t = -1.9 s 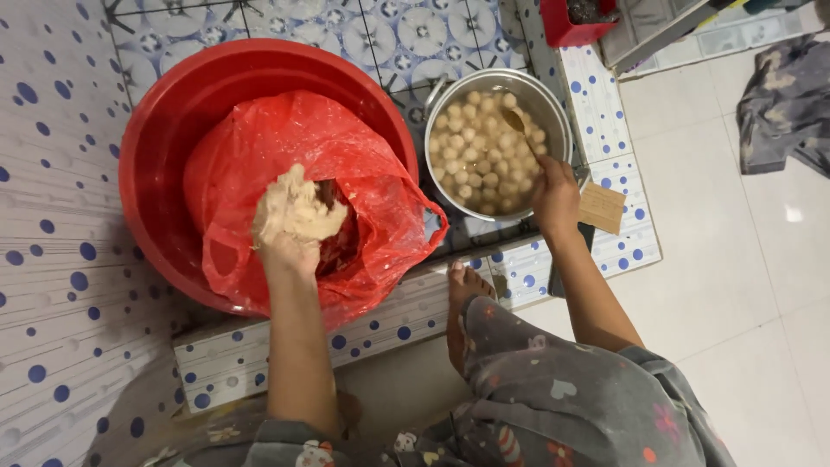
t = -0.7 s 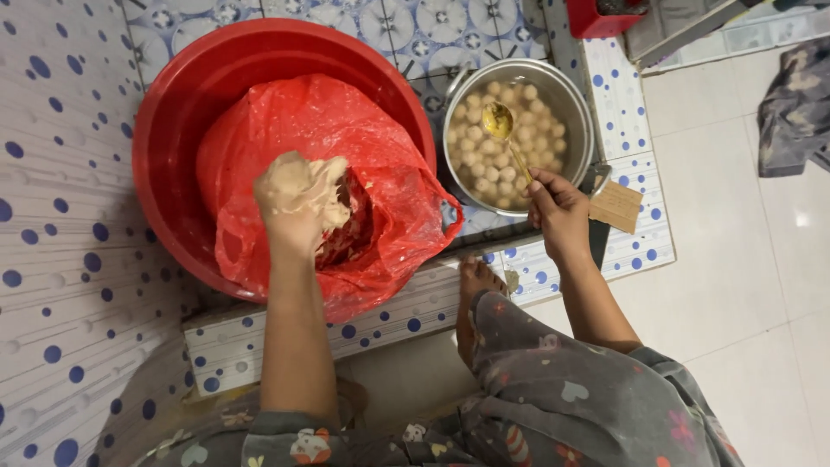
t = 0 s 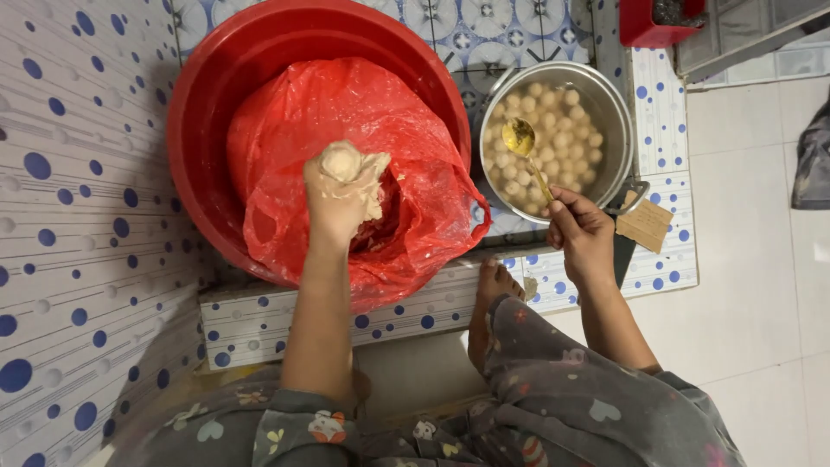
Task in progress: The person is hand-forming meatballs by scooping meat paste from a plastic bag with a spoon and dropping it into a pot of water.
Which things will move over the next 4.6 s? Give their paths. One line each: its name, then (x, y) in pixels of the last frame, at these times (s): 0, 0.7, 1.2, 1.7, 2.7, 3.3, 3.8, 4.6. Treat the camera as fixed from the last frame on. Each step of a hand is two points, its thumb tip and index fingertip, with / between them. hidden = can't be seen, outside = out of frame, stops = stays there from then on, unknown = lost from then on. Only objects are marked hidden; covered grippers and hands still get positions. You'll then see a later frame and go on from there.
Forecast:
gold spoon: (528, 154) (524, 159) (526, 159) (527, 159) (513, 166) (420, 152) (417, 192) (588, 109)
handful of meat paste: (353, 179) (354, 169) (351, 168) (351, 171) (358, 161) (375, 179) (372, 194) (351, 184)
meatball: hidden hidden hidden hidden hidden (370, 164) (393, 185) hidden
left hand: (381, 163)/(367, 162) (393, 158)/(374, 149) (374, 150)/(367, 158) (385, 155)/(369, 163) (390, 147)/(378, 158) (412, 161)/(391, 177) (396, 187)/(395, 181) (366, 196)/(357, 194)
right hand: (556, 203)/(552, 189) (553, 205)/(549, 192) (554, 205)/(550, 192) (555, 205)/(551, 192) (545, 211)/(540, 199) (489, 200)/(470, 184) (470, 222)/(454, 216) (595, 148)/(592, 136)

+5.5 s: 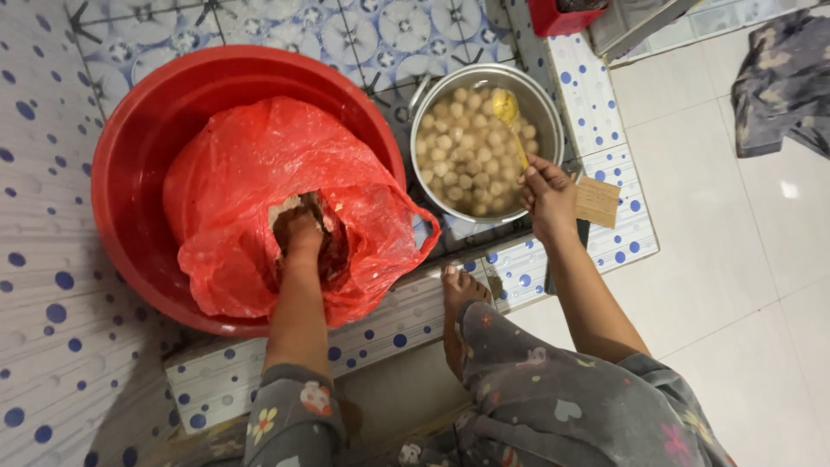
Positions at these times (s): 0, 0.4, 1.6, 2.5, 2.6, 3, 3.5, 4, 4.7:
gold spoon: (514, 127) (522, 129) (484, 145) (479, 146) (479, 146) (481, 144) (458, 146) (309, 202) (332, 229)
handful of meat paste: (298, 218) (308, 224) (279, 232) (283, 233) (284, 236) (279, 234) (291, 237) (289, 240) (297, 231)
meatball: hidden hidden hidden hidden hidden hidden (270, 217) (276, 220) (306, 227)
left hand: (311, 217)/(310, 217) (320, 224)/(303, 209) (279, 199)/(283, 212) (314, 212)/(295, 200) (306, 213)/(291, 218) (291, 203)/(287, 208) (310, 210)/(297, 220) (321, 216)/(299, 207) (317, 223)/(313, 208)
right hand: (530, 169)/(527, 156) (536, 173)/(532, 159) (508, 190)/(504, 176) (506, 191)/(501, 180) (506, 189)/(501, 178) (507, 191)/(501, 179) (490, 195)/(485, 181) (391, 236)/(367, 226) (392, 245)/(378, 242)

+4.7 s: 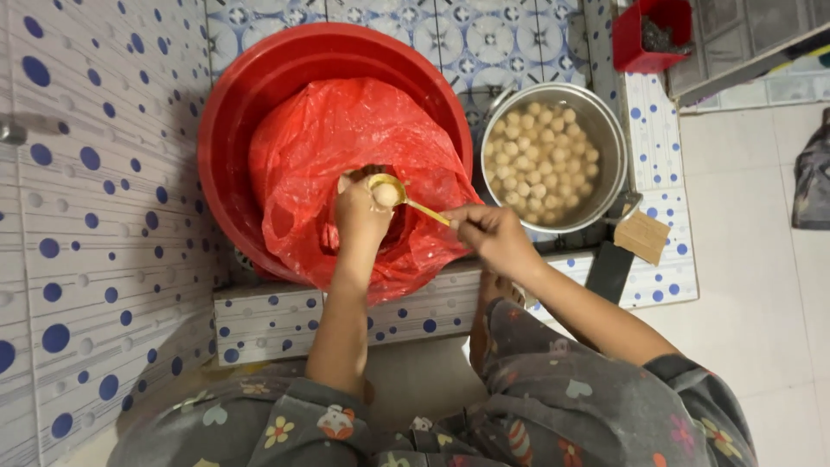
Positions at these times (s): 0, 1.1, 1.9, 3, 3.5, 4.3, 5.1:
gold spoon: (407, 201) (480, 172) (442, 239) (439, 245) (439, 246) stops
left hand: (384, 200)/(383, 186) (391, 180)/(370, 189) (389, 173)/(374, 170) (349, 179)/(345, 195) (391, 191)/(367, 195) (385, 197)/(371, 190) (380, 185)/(381, 169)
right hand: (458, 225)/(445, 221) (511, 209)/(503, 207) (488, 250)/(475, 246) (479, 259)/(470, 259) (479, 259)/(470, 257) (476, 262)/(470, 260) (477, 265)/(469, 263)

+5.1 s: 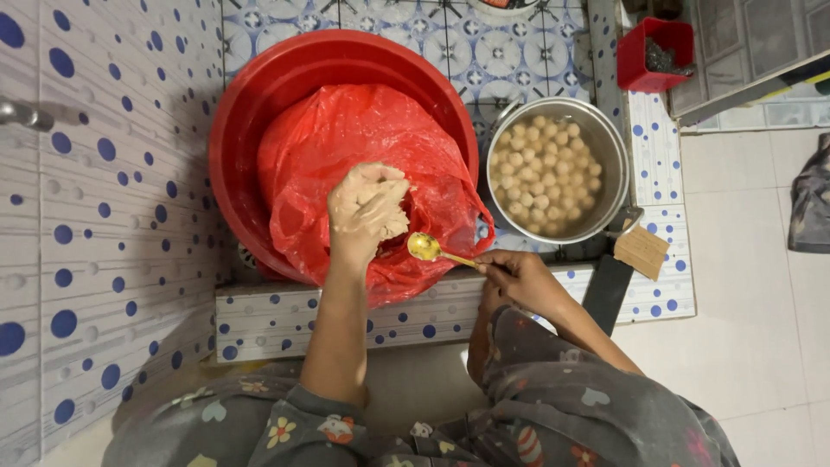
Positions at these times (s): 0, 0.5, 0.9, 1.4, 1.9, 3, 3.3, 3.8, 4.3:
gold spoon: (442, 254) (443, 255) (462, 214) (443, 181) (415, 185) (570, 143) (464, 205) (464, 229) (445, 246)
handful of meat paste: (373, 202) (374, 207) (382, 212) (388, 209) (389, 213) (382, 209) (401, 209) (426, 193) (379, 195)
left hand: (393, 187)/(394, 171) (377, 177)/(367, 184) (411, 193)/(395, 191) (428, 188)/(402, 174) (415, 193)/(401, 193) (407, 191)/(392, 189) (409, 195)/(393, 197) (468, 206)/(450, 186) (392, 184)/(379, 177)
right hand: (483, 271)/(475, 268) (484, 273)/(476, 268) (501, 243)/(494, 234) (501, 212)/(486, 198) (474, 219)/(458, 207) (576, 186)/(572, 172) (505, 234)/(495, 221) (487, 245)/(477, 242) (488, 263)/(478, 261)

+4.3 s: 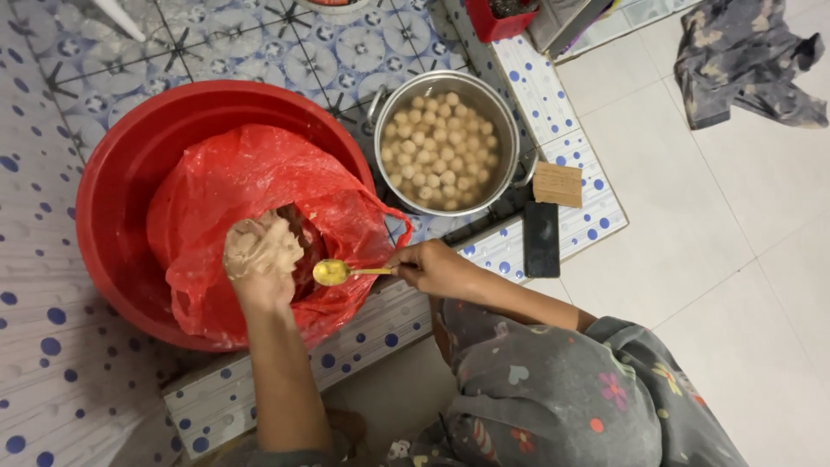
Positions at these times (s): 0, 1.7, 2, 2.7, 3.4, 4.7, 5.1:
gold spoon: (351, 271) (353, 264) (354, 263) (354, 222) (295, 243) (492, 188) (414, 215)
handful of meat paste: (266, 246) (277, 258) (272, 256) (267, 258) (295, 262) (281, 253) (293, 256)
left hand: (274, 230)/(258, 228) (304, 237)/(284, 242) (289, 240)/(290, 237) (292, 232)/(288, 235) (314, 236)/(303, 240) (302, 232)/(282, 229) (301, 235)/(279, 246)
right hand: (398, 272)/(389, 273) (402, 272)/(393, 269) (402, 271)/(392, 269) (403, 241)/(392, 237) (356, 254)/(340, 252) (517, 215)/(511, 205) (461, 238)/(454, 229)

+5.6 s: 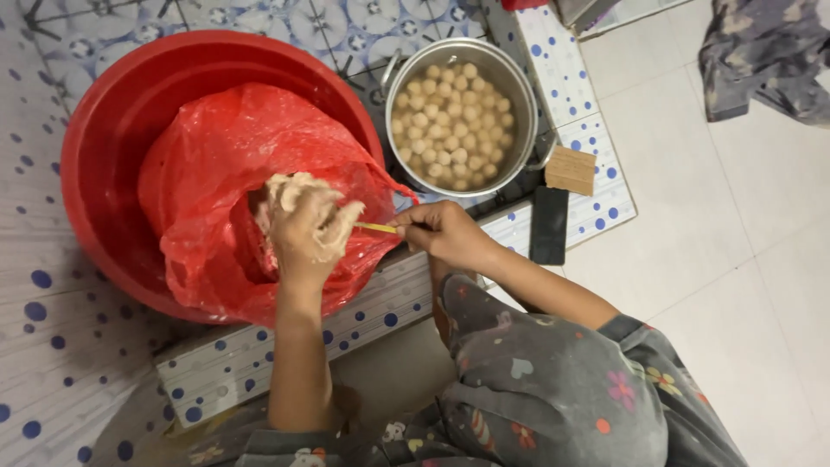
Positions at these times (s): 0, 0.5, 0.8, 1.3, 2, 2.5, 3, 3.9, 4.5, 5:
gold spoon: (370, 226) (362, 253) (371, 229) (369, 229) (373, 229) (371, 228) (372, 208) (311, 220) (447, 128) (434, 125)
handful of meat paste: (309, 211) (263, 215) (269, 227) (276, 230) (284, 225) (272, 223) (270, 228) (299, 232) (298, 218) (289, 220)
meatball: hidden hidden hidden hidden hidden hidden hidden (284, 225) (432, 120) hidden
left hand: (365, 199)/(342, 195) (286, 196)/(269, 201) (264, 215)/(273, 199) (305, 210)/(288, 221) (321, 207)/(301, 217) (312, 208)/(292, 195) (279, 203)/(280, 218) (315, 210)/(311, 213) (317, 206)/(309, 215) (305, 191)/(288, 216)
right hand: (400, 233)/(391, 233) (413, 257)/(401, 256) (419, 244)/(408, 238) (418, 240)/(408, 236) (420, 241)/(410, 234) (419, 240)/(409, 234) (419, 226)/(411, 224) (376, 238)/(359, 235) (473, 158)/(467, 151) (464, 161)/(458, 157)

